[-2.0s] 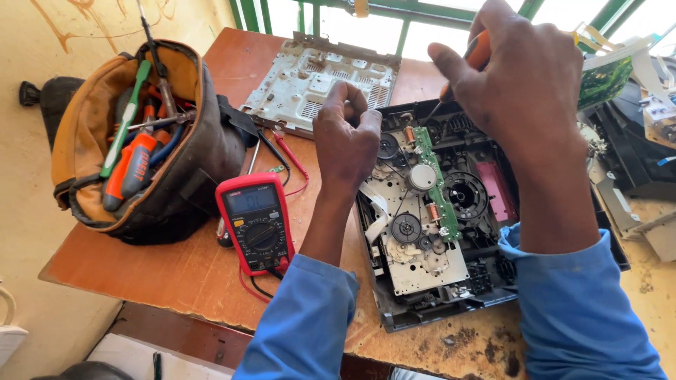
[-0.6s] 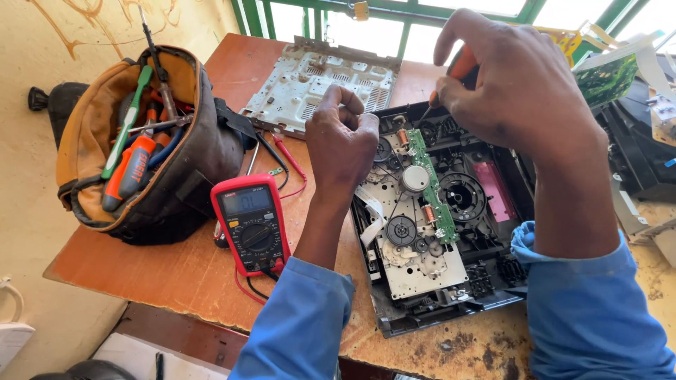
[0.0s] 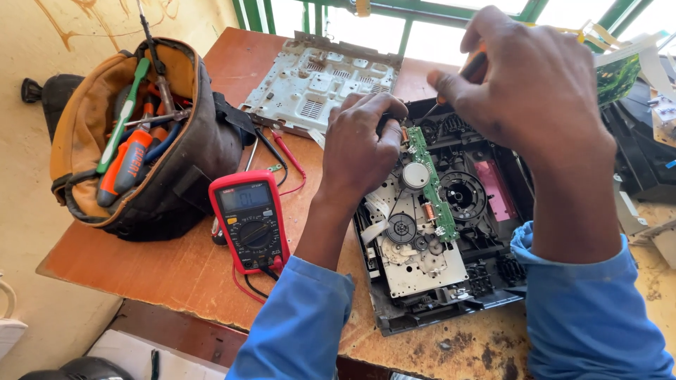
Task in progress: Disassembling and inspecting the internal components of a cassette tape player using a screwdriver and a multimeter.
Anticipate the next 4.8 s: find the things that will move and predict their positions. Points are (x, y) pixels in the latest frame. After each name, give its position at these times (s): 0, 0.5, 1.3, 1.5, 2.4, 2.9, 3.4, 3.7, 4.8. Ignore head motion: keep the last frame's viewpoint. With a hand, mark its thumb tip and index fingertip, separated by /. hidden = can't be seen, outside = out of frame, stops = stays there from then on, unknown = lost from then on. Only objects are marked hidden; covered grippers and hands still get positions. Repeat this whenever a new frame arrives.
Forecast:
left hand: (392, 126)/(405, 118) (399, 135)/(412, 131) (399, 134)/(405, 127) (399, 134)/(405, 126) (393, 137)/(401, 133) (396, 135)/(401, 129) (396, 135)/(402, 127) (399, 133)/(405, 124) (399, 134)/(413, 122)
right hand: (434, 76)/(467, 58) (443, 71)/(464, 65) (455, 94)/(471, 68) (442, 77)/(466, 77) (443, 79)/(479, 75) (457, 71)/(476, 73) (453, 70)/(484, 65) stops

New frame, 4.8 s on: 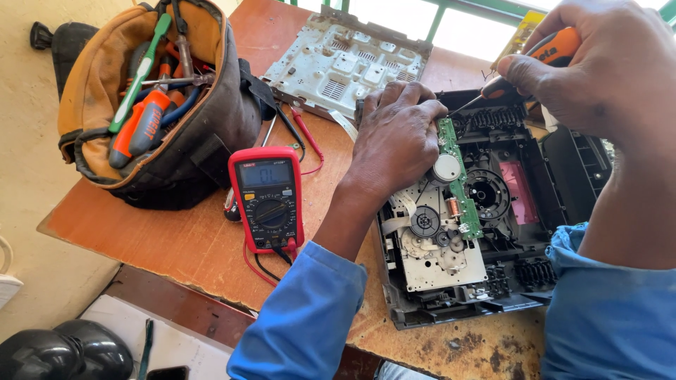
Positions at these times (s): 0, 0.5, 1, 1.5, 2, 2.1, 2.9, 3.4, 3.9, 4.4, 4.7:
orange and black screwdriver: (520, 70) (525, 66) (532, 65) (561, 38) (504, 66) (502, 68) outside (675, 286) outside (586, 148) (603, 198)
metal cassette deck mechanism: (435, 211) (435, 211) (435, 211) (435, 211) (435, 211) (435, 211) (435, 211) (435, 211) (434, 210) (472, 178) (455, 124)
left hand: (432, 125)/(446, 113) (433, 124)/(446, 112) (449, 120)/(445, 115) (465, 95)/(451, 90) (470, 91)/(461, 93) (470, 92)/(461, 95) (468, 105)/(437, 127) (488, 120)/(448, 135) (452, 193)/(455, 162) (473, 128)/(467, 107) (430, 69)/(426, 50)
right hand: (500, 64)/(531, 64) (510, 61)/(540, 52) (512, 54)/(545, 51) (525, 35)/(531, 31) (462, 86)/(484, 75) (465, 86)/(486, 78) outside (639, 281)/(656, 288) outside (556, 156)/(572, 189) (531, 219)/(575, 230)

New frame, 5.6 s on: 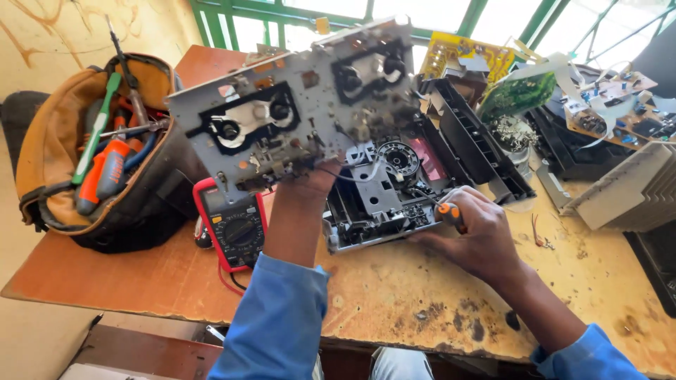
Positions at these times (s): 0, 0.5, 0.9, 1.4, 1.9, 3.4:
orange and black screwdriver: (446, 210) (459, 190) (544, 164) (544, 147) (569, 152) hidden
metal cassette deck mechanism: (298, 110) (359, 129) (391, 144) (439, 183) (493, 263) (485, 259)
black plastic cassette player housing: (412, 169) (417, 184) (460, 102) stops
left hand: (290, 124)/(295, 95) (305, 184)/(315, 164) (323, 199)/(338, 181) (433, 171)/(452, 153) (477, 187)/(487, 188) (517, 274)/(513, 251)
right hand: (410, 234)/(441, 219) (421, 214)/(446, 209) (541, 189)/(522, 174) (527, 178)/(518, 174) (558, 199)/(555, 183) (520, 234)/(523, 254)

